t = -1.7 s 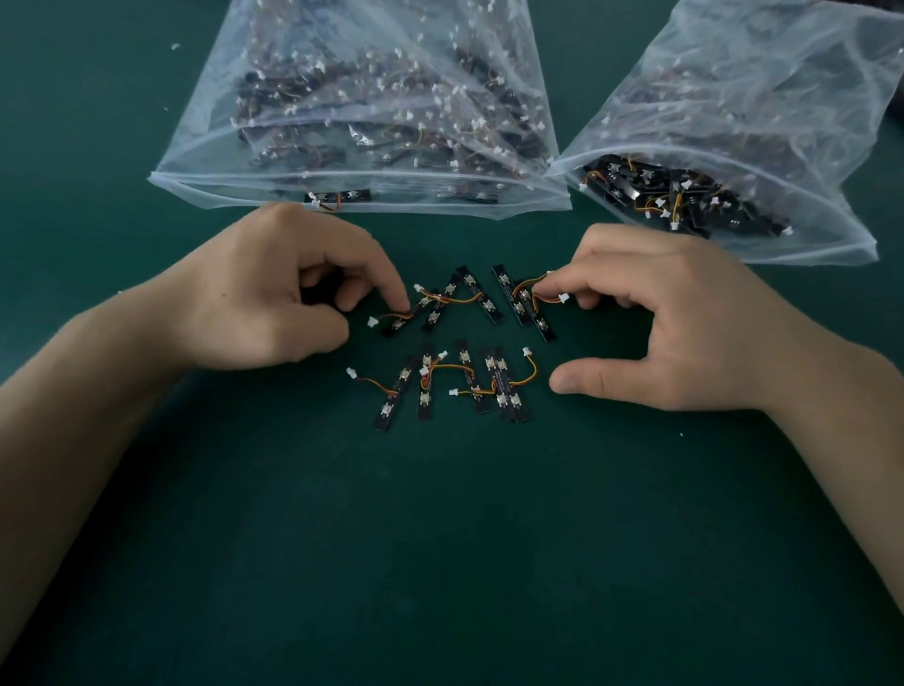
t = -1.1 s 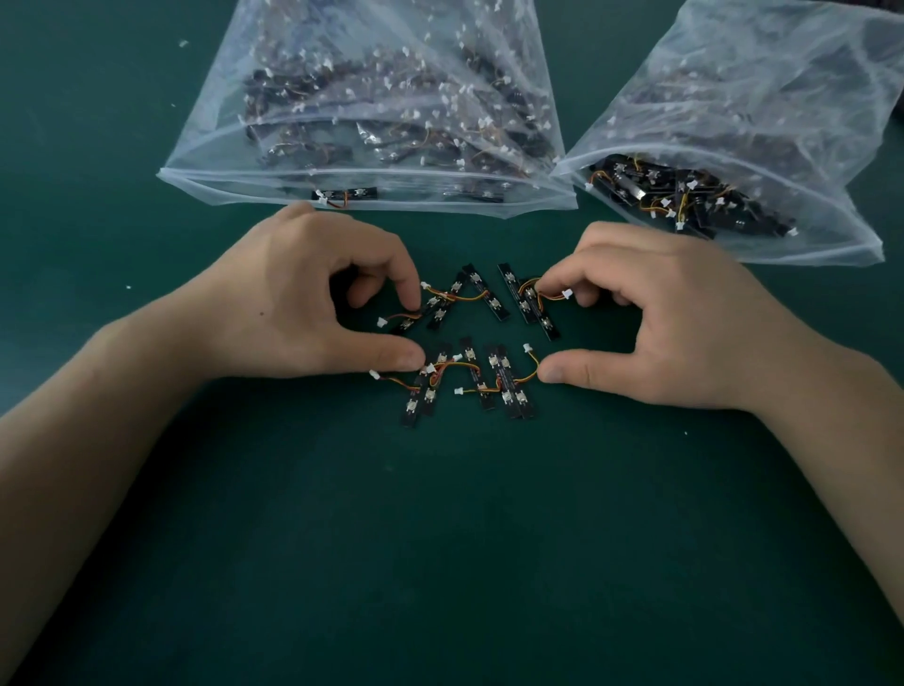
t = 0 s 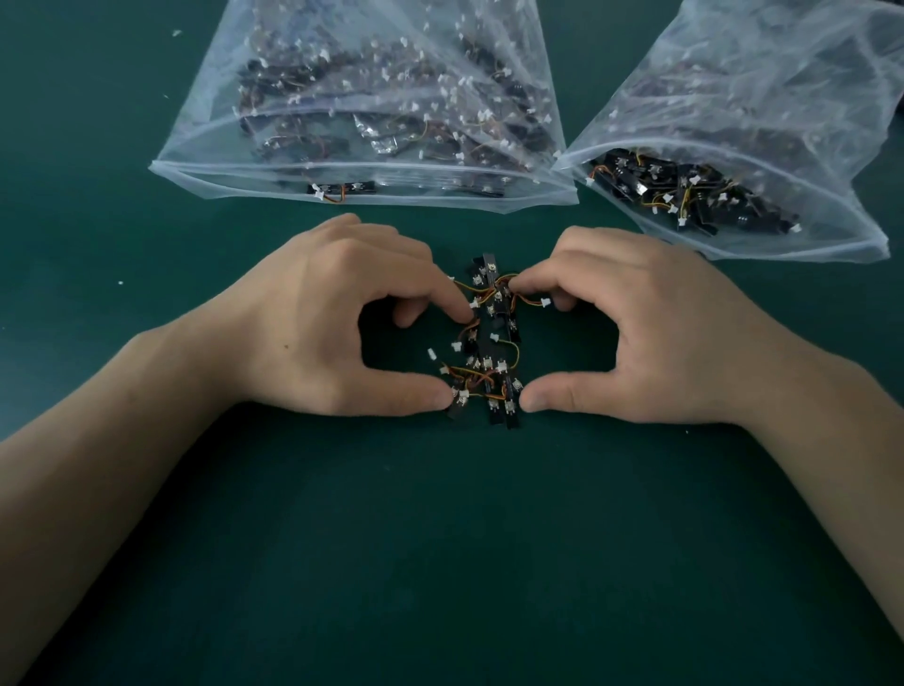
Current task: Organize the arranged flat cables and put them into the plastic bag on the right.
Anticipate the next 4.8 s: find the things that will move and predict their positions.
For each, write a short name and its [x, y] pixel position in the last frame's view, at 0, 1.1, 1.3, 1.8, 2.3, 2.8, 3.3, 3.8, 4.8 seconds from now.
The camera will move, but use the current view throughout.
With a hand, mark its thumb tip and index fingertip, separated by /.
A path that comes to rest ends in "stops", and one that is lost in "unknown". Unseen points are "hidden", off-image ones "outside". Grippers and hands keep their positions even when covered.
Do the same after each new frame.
bunch of black flat cables with orange wires: [489, 339] [505, 336] [503, 340] [461, 309] [485, 292] [506, 296] [505, 291] [527, 266] [680, 162]
left hand: [462, 393]/[474, 324] [502, 349]/[513, 302] [531, 429]/[546, 362] [476, 355]/[479, 321] [497, 377]/[494, 260] [452, 327]/[488, 223] [472, 295]/[462, 239] [449, 299]/[479, 245] [452, 300]/[476, 279]
right hand: [516, 396]/[506, 292] [529, 272]/[540, 293] [560, 263]/[568, 286] [553, 248]/[572, 231] [473, 315]/[538, 215] [438, 355]/[504, 231] [450, 327]/[491, 221] [538, 276]/[535, 264] [684, 183]/[688, 153]

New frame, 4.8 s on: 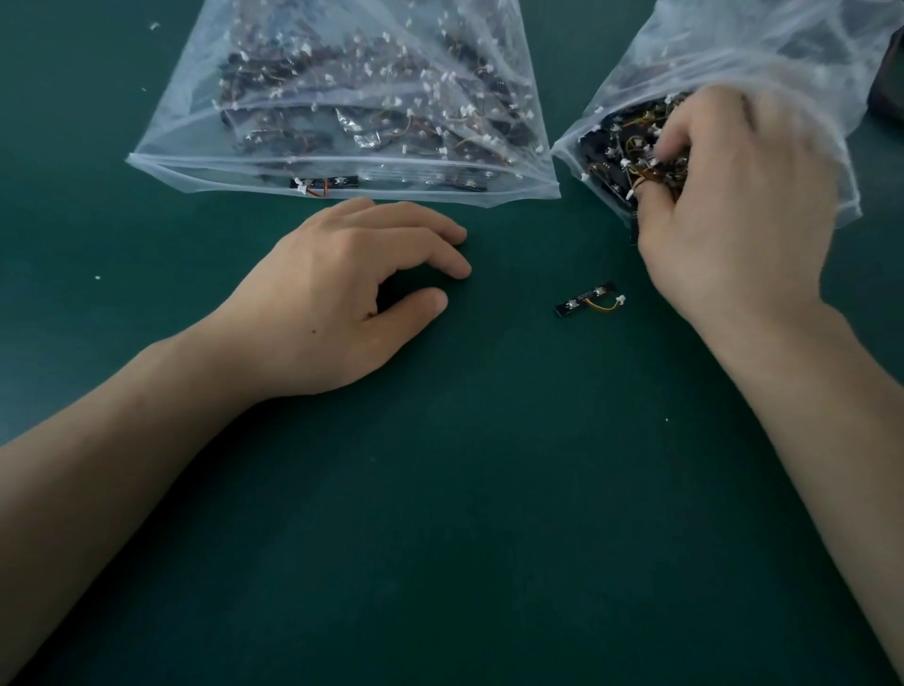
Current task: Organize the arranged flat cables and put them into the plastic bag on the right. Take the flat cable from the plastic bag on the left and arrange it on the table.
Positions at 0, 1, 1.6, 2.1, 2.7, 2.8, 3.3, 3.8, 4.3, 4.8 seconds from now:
tangle of black flat cables with orange wires: hidden hidden hidden hidden hidden hidden [405, 145] [431, 234] [416, 175] [431, 224]
left hand: [436, 294]/[460, 274] [436, 292]/[460, 271] [438, 294]/[461, 274] [396, 235]/[411, 218] [374, 207]/[370, 156] [382, 195]/[369, 145] [405, 204]/[379, 142] [395, 228]/[414, 190] [398, 201]/[375, 133] [400, 235]/[427, 189]
right hand: [662, 178]/[666, 149] [589, 196]/[596, 211] [554, 236]/[565, 249] [509, 313]/[480, 321] [435, 256]/[431, 197] [421, 231]/[444, 164] [422, 240]/[432, 155] [473, 212]/[448, 198] [437, 230]/[437, 145] [456, 222]/[427, 177]

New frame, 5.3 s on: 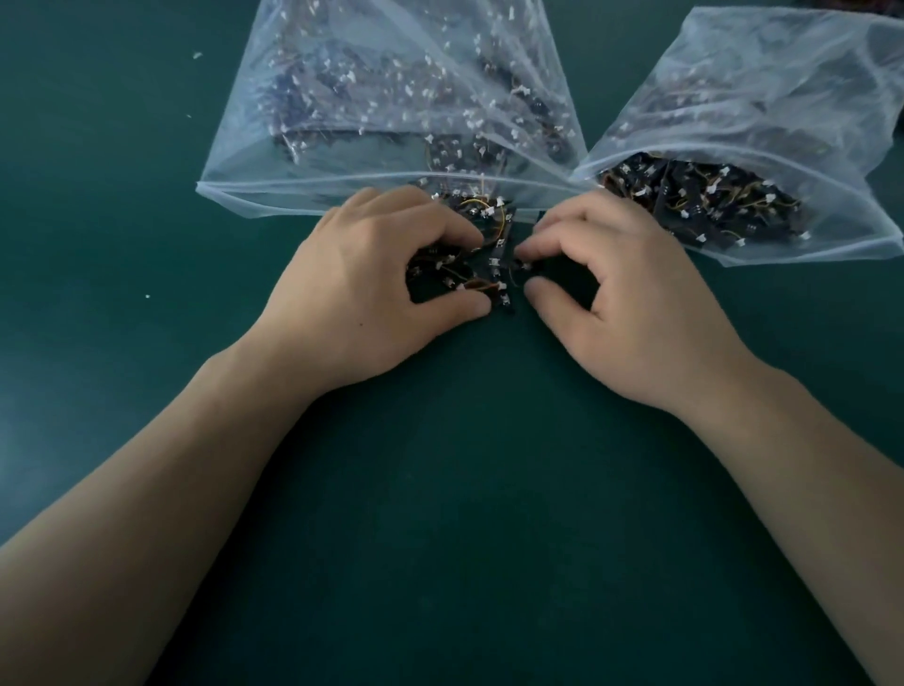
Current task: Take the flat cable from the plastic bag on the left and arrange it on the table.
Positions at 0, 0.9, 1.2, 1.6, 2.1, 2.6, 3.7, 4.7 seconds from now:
tangle of black flat cables with orange wires: [463, 252] [488, 216] stops
black flat cable with orange wire: hidden hidden [480, 286] [498, 282] [512, 289] [513, 336] [513, 340] [518, 354]
black flat cable with orange wire: hidden hidden [563, 237] [570, 248] [577, 290] [576, 307] [562, 317] [551, 323]
left hand: [485, 290]/[474, 243] [465, 240]/[457, 235] [478, 254]/[470, 204] [484, 259]/[509, 212] [488, 271]/[516, 279] [519, 311]/[522, 306] [490, 329]/[503, 333] [522, 342]/[499, 344]
right hand: [533, 276]/[523, 255] [561, 257]/[568, 270] [561, 257]/[555, 200] [569, 275]/[550, 230] [566, 313]/[551, 311] [570, 321]/[546, 309] [561, 316]/[570, 319] [540, 325]/[571, 326]

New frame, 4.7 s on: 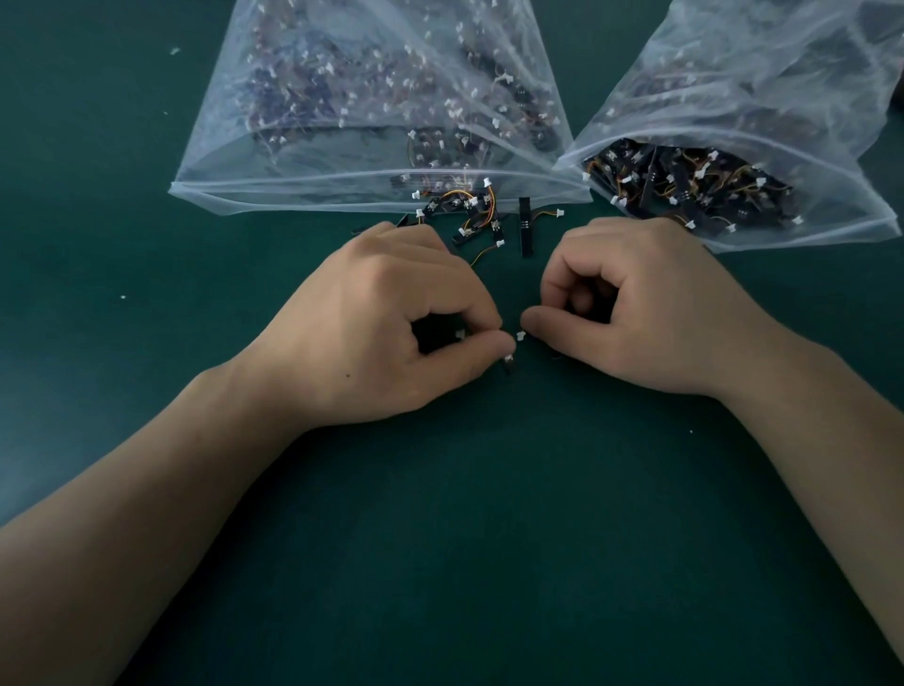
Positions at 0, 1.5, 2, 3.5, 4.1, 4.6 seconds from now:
black flat cable with orange wire: [504, 349] [488, 360] [441, 375] [432, 377] stops
black flat cable with orange wire: [537, 317] [528, 341] [501, 373] stops
black flat cable with orange wire: hidden hidden hidden [423, 266] [398, 233] [371, 342]
black flat cable with orange wire: hidden hidden hidden [495, 300] [558, 268] [546, 337]
left hand: [505, 336]/[482, 339] [508, 355]/[469, 340] [447, 389]/[438, 355] [431, 264]/[445, 255] [377, 222]/[430, 201] [356, 313]/[364, 300]
right hand: [524, 319]/[557, 318] [531, 345]/[525, 314] [500, 384]/[502, 349] [507, 305]/[508, 279] [571, 250]/[518, 213] [551, 320]/[554, 327]

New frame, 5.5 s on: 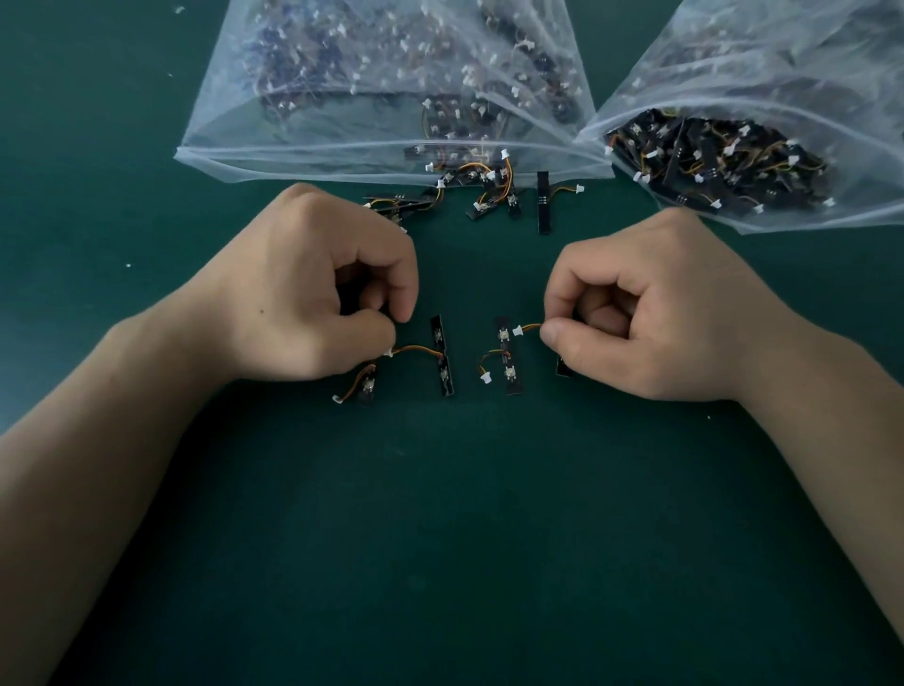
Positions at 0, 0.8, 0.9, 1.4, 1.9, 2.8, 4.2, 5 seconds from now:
black flat cable with orange wire: [373, 368] [379, 348] stops
black flat cable with orange wire: [544, 202] [544, 202] [544, 202] [544, 202] [551, 233] [580, 260] [582, 263] [586, 316]
left hand: [369, 322]/[400, 321] [392, 319]/[431, 303] [391, 313]/[429, 303] [385, 274]/[411, 278] [380, 213]/[398, 178] [371, 208]/[390, 202] [375, 212]/[398, 211] [380, 220]/[399, 215]
right hand: [547, 330]/[564, 335] [537, 321]/[552, 332] [534, 324]/[551, 334] [552, 268]/[547, 264] [565, 236]/[560, 226] [598, 250]/[563, 265] [603, 243]/[561, 237] [584, 312]/[551, 285]

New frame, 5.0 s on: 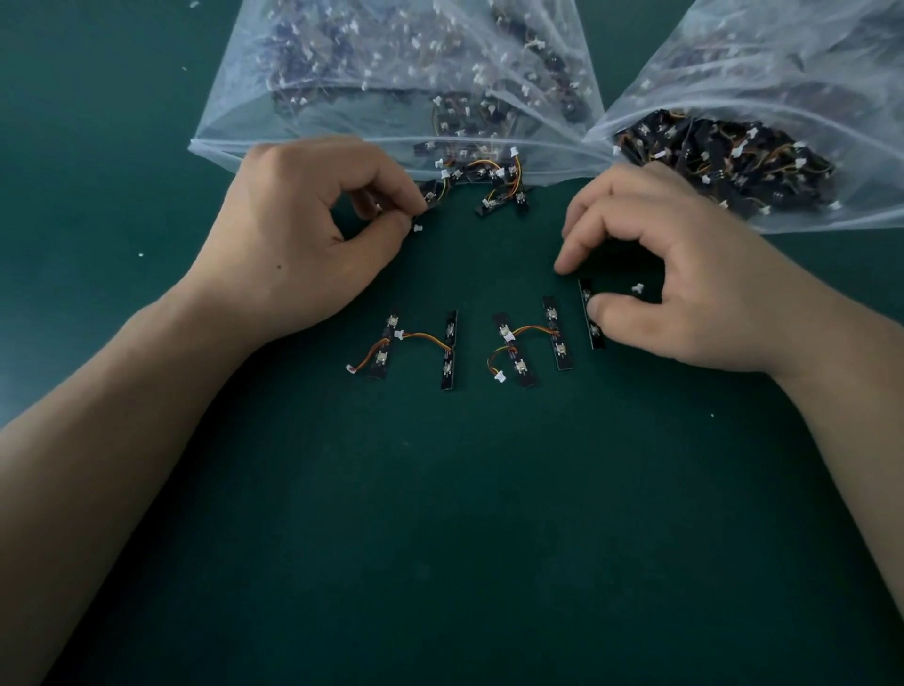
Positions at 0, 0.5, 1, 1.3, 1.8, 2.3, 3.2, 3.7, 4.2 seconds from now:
black flat cable with orange wire: hidden [420, 202] [430, 222] [447, 247] [441, 264] [433, 263] [468, 274] [464, 275] [481, 281]
black flat cable with orange wire: [422, 199] [416, 203] [420, 212] [429, 197] [441, 194] [442, 205] [437, 209] [436, 214] [427, 218]
left hand: [390, 215]/[408, 210] [405, 215]/[409, 203] [391, 181]/[392, 188] [430, 233]/[427, 216] [409, 226]/[439, 221] [419, 235]/[449, 224] [406, 224]/[421, 221] [391, 215]/[426, 199] [380, 218]/[416, 158]
right hand: [590, 309]/[558, 281] [590, 236]/[573, 249] [602, 177]/[576, 208] [632, 156]/[587, 192] [591, 189]/[573, 223] [486, 320]/[460, 268] [496, 304]/[483, 276] [490, 310]/[473, 269] [486, 308]/[485, 245]

